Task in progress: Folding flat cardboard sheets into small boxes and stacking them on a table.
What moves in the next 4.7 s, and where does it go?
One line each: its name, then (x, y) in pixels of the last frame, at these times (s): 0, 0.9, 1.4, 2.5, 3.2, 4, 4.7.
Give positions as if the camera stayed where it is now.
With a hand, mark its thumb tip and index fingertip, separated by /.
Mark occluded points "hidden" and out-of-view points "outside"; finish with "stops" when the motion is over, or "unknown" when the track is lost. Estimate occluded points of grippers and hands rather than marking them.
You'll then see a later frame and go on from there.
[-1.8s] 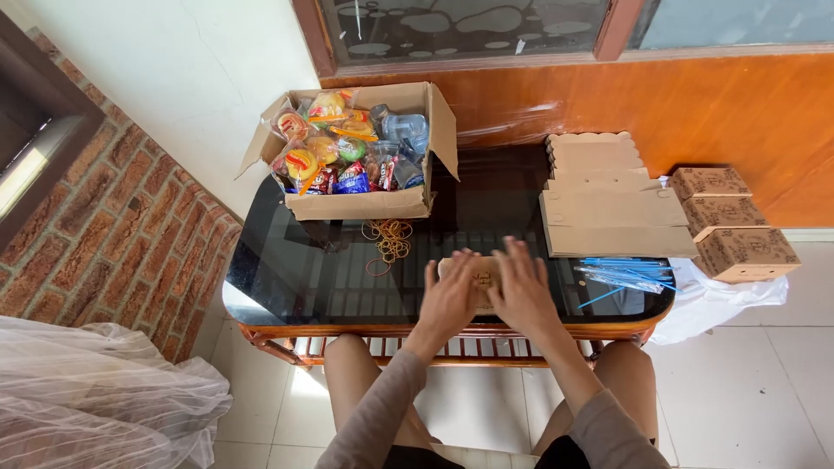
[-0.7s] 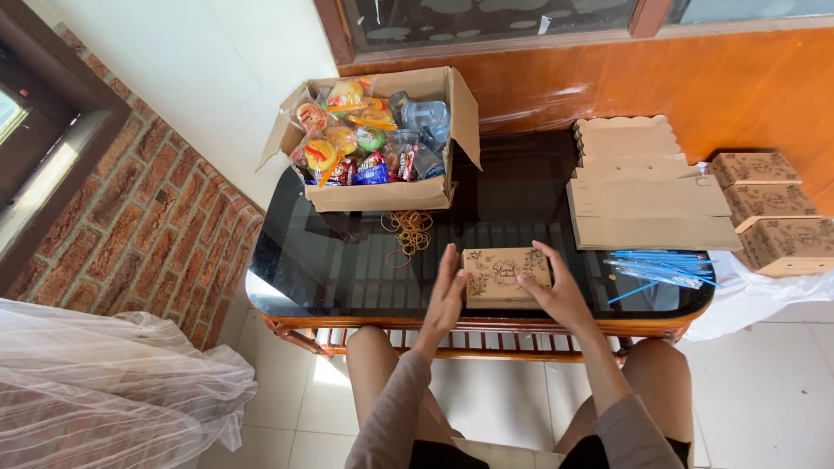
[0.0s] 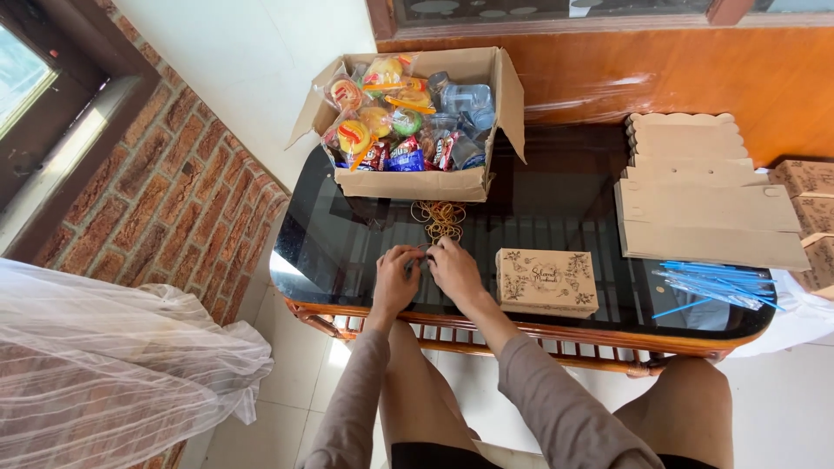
red rubber band: (425, 257) (426, 260) (502, 237) (630, 292) (597, 286) (566, 270) (552, 277)
left hand: (416, 264)/(423, 260) (418, 260)/(414, 268) (471, 225)/(475, 223) (619, 191)/(617, 256) (609, 226)/(589, 255) (570, 208)/(574, 239) (545, 238)/(545, 259)
right hand: (427, 260)/(429, 253) (432, 264)/(434, 269) (545, 239)/(542, 257) (610, 319)/(596, 334) (577, 299)/(565, 329) (568, 289)/(584, 296) (574, 285)/(582, 295)

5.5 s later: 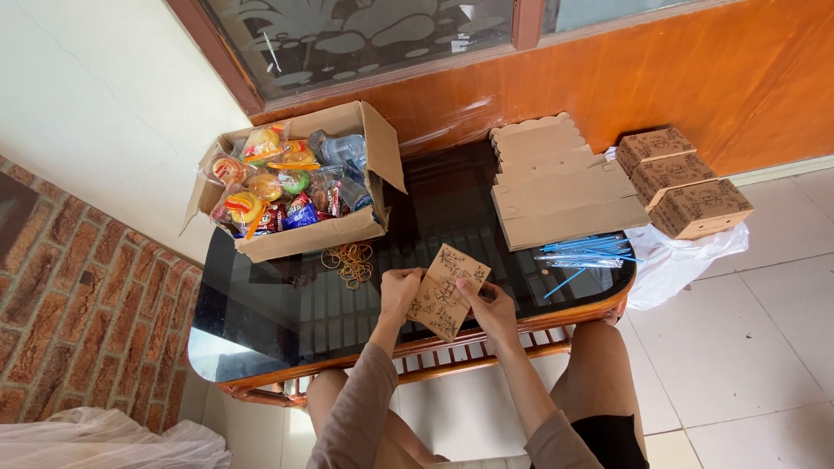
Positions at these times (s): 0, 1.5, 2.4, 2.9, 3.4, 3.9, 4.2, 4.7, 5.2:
small printed cardboard box: (447, 292) (439, 287) (265, 275) stops
red rubber band: (440, 285) (435, 287) (262, 272) stops
left hand: (420, 270)/(430, 276) (397, 288)/(398, 270) (254, 281)/(229, 260) (250, 275)/(235, 269) (317, 286)/(316, 280) (402, 292)/(407, 281) (404, 294)/(409, 285) stops
right hand: (454, 281)/(476, 287) (470, 289)/(476, 264) (283, 289)/(296, 246) (287, 284)/(297, 251) (352, 317)/(349, 283) (406, 299)/(403, 283) (405, 303)/(406, 286) (513, 251)/(521, 214) (534, 224)/(528, 215)

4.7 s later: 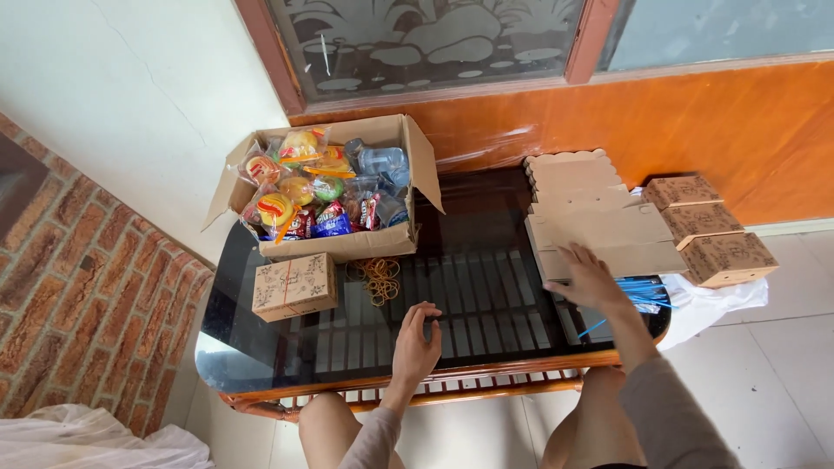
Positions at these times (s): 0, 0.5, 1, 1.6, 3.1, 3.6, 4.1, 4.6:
scalloped flat cardboard sheet: (594, 220) (594, 220) (595, 219) (592, 214) (611, 189) (507, 250) (475, 270) (476, 273)
left hand: (434, 322)/(439, 316) (432, 322)/(440, 316) (431, 323)/(439, 319) (431, 323)/(439, 320) (431, 322)/(440, 322) (426, 312)/(428, 300) (431, 326)/(423, 302) (439, 334)/(451, 307)
right hand: (545, 286)/(555, 248) (574, 262)/(566, 251) (580, 279)/(574, 259) (592, 268)/(584, 247) (627, 231)/(623, 240) (501, 309)/(480, 277) (451, 342)/(443, 311) (452, 349)/(451, 307)

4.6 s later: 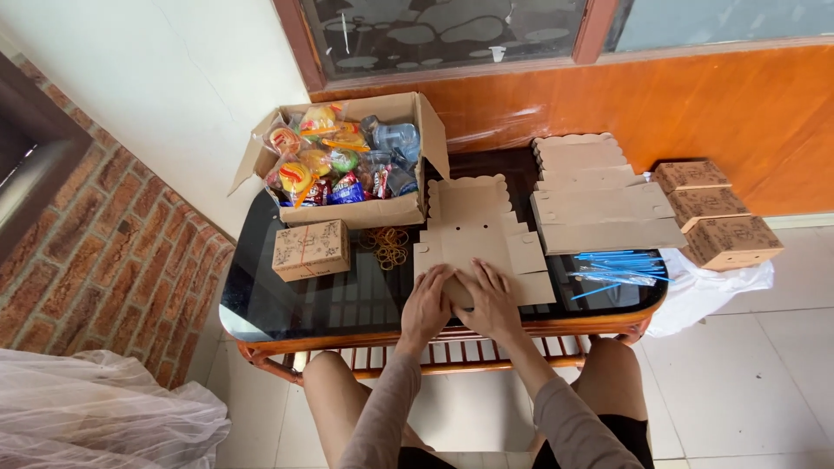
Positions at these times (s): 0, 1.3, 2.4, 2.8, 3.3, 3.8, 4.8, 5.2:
scalloped flat cardboard sheet: (480, 244) (475, 254) (477, 257) (477, 253) (480, 253) (479, 255) (477, 266) (482, 268)
left hand: (442, 295)/(454, 271) (469, 331)/(452, 281) (443, 301)/(437, 290) (437, 298)/(445, 268) (460, 300)/(469, 285) (504, 317)/(512, 291) (462, 329)/(449, 304) (459, 326)/(447, 301)
right hand: (454, 309)/(454, 271) (501, 331)/(507, 288) (523, 299)/(546, 312) (523, 292)/(530, 252) (479, 315)/(487, 281) (513, 304)/(523, 271) (493, 337)/(524, 281) (513, 329)/(525, 290)

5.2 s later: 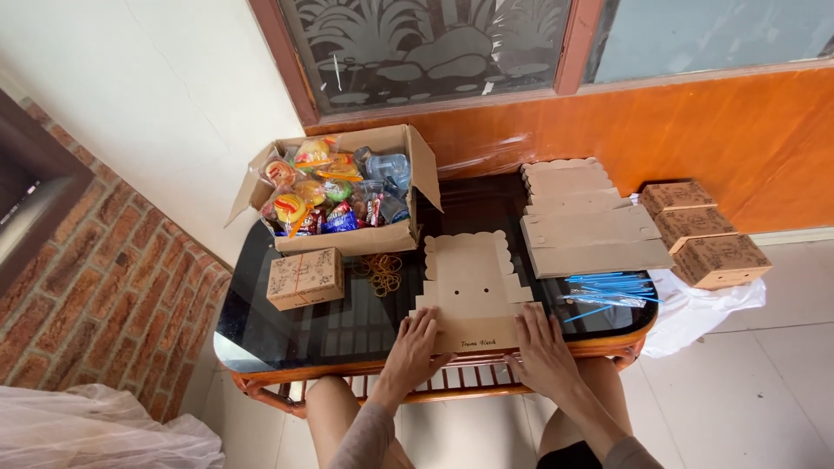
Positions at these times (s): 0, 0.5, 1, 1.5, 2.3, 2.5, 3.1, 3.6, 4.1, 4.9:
left hand: (452, 354)/(440, 328) (435, 348)/(436, 338) (427, 317)/(423, 320) (414, 337)/(443, 303) (430, 331)/(440, 311) (436, 334)/(442, 311) (482, 331)/(470, 303) (450, 325)/(434, 298) (450, 320)/(449, 282) (460, 350)/(465, 319)
right hand: (506, 356)/(517, 316) (530, 343)/(515, 319) (524, 320)/(539, 314) (527, 331)/(515, 301) (502, 320)/(514, 297) (502, 320)/(513, 296) (506, 320)/(515, 297) (489, 328)/(497, 288) (491, 317)/(481, 283) (487, 360)/(493, 320)

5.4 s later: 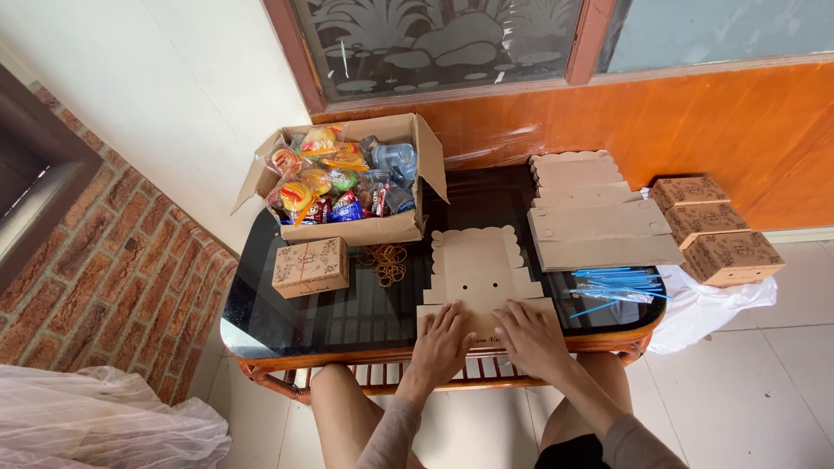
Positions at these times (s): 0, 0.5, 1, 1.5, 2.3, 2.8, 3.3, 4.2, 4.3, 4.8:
left hand: (475, 334)/(469, 313) (473, 297)/(463, 285) (474, 284)/(470, 225) (475, 289)/(471, 252) (478, 283)/(473, 265) (480, 281)/(484, 249) (455, 275)/(445, 248) (462, 296)/(432, 233) (461, 295)/(434, 230) (463, 297)/(446, 227)
right hand: (496, 331)/(494, 312) (494, 279)/(489, 266) (490, 249)/(475, 224) (490, 257)/(476, 248) (490, 269)/(503, 246) (490, 274)/(497, 249) (485, 271)/(495, 251) (483, 288)/(513, 231) (482, 288)/(507, 228) (466, 275)/(476, 225)

